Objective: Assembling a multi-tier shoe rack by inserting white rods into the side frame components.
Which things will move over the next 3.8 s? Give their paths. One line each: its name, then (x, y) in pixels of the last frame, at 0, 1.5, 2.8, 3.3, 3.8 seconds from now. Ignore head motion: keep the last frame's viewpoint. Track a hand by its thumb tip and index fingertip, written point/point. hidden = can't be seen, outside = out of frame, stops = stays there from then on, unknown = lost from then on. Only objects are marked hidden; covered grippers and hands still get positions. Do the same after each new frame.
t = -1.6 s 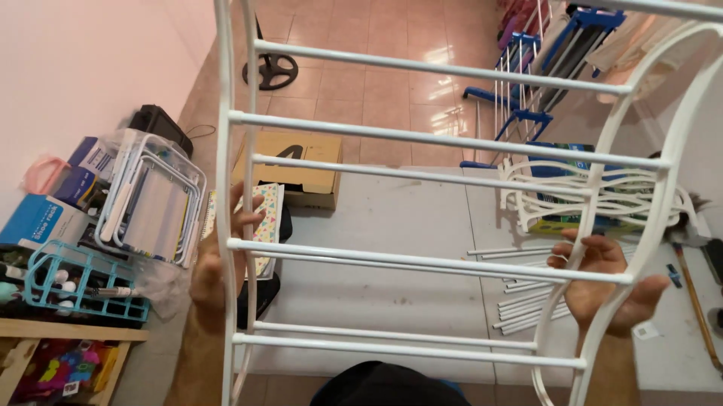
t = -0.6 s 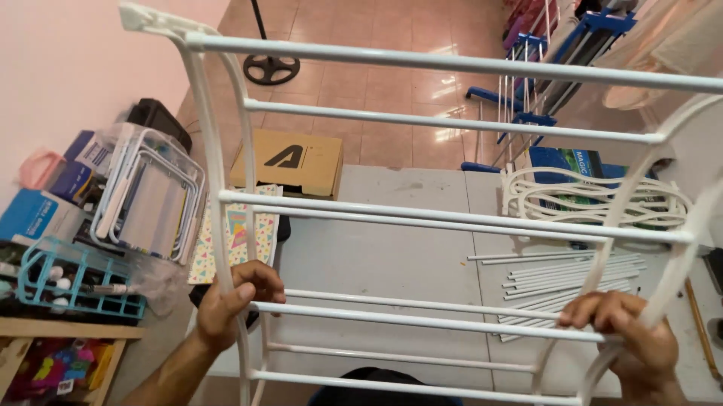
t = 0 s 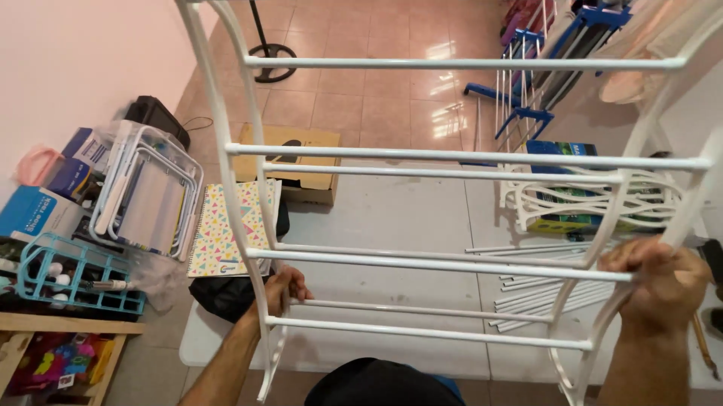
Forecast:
white multi-tier shoe rack: (441, 214) (430, 194) (399, 295) (393, 300) (397, 302)
left hand: (290, 269)/(300, 292) (282, 292)/(293, 295) (186, 238)/(236, 206) (224, 239)/(264, 232) (231, 243)/(297, 237)
right hand: (674, 256)/(634, 264) (566, 307)/(543, 304) (669, 261)/(596, 235) (557, 259)/(540, 259) (531, 269)/(504, 266)

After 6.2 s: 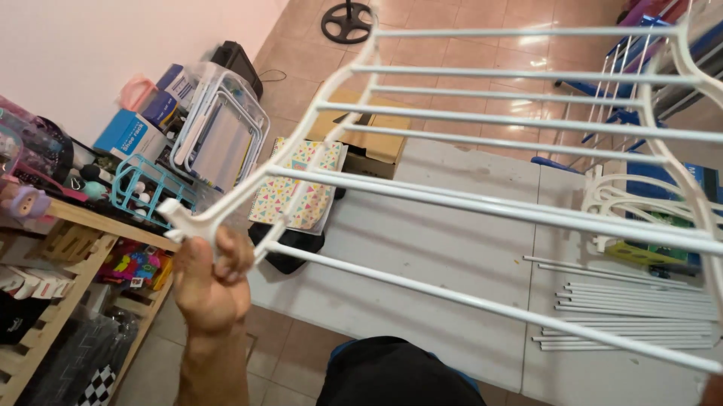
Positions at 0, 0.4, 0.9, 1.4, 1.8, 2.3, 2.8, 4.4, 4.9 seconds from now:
white multi-tier shoe rack: (486, 158) (344, 145) (334, 157) (333, 157) (333, 161) (354, 133) (534, 127) hidden outside
left hand: (194, 241)/(231, 249) (162, 196)/(178, 214) (213, 191)/(206, 199) (205, 200)/(202, 203) (192, 188)/(203, 192) (206, 212)/(207, 193) (340, 180)/(330, 190) outside outside

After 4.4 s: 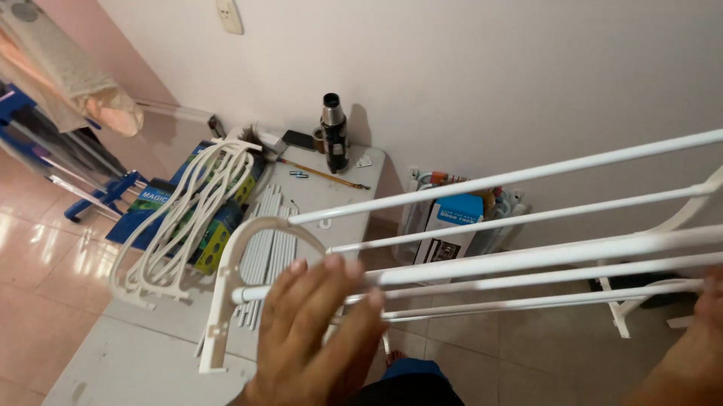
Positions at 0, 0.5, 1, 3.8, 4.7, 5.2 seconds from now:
white multi-tier shoe rack: hidden (536, 203) (508, 244) outside outside outside
left hand: (382, 317)/(377, 298) (491, 231)/(483, 231) (487, 275)/(492, 251) outside outside outside

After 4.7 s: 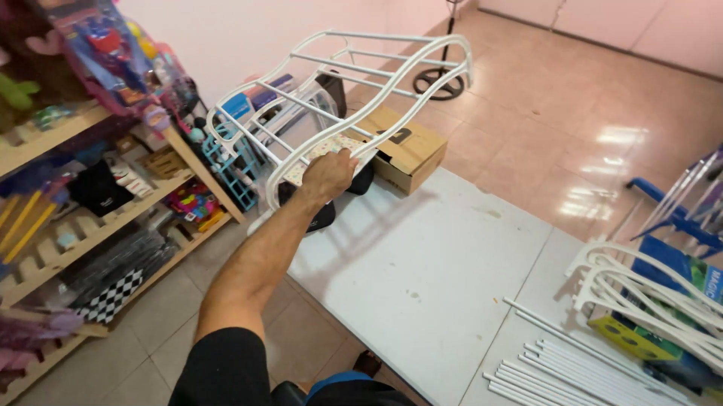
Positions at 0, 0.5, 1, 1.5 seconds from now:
white multi-tier shoe rack: (333, 113) (348, 137) (347, 132) (367, 145)
left hand: (354, 156)/(344, 162) (375, 196)/(368, 201) (377, 207)/(374, 188) (384, 230)/(385, 205)

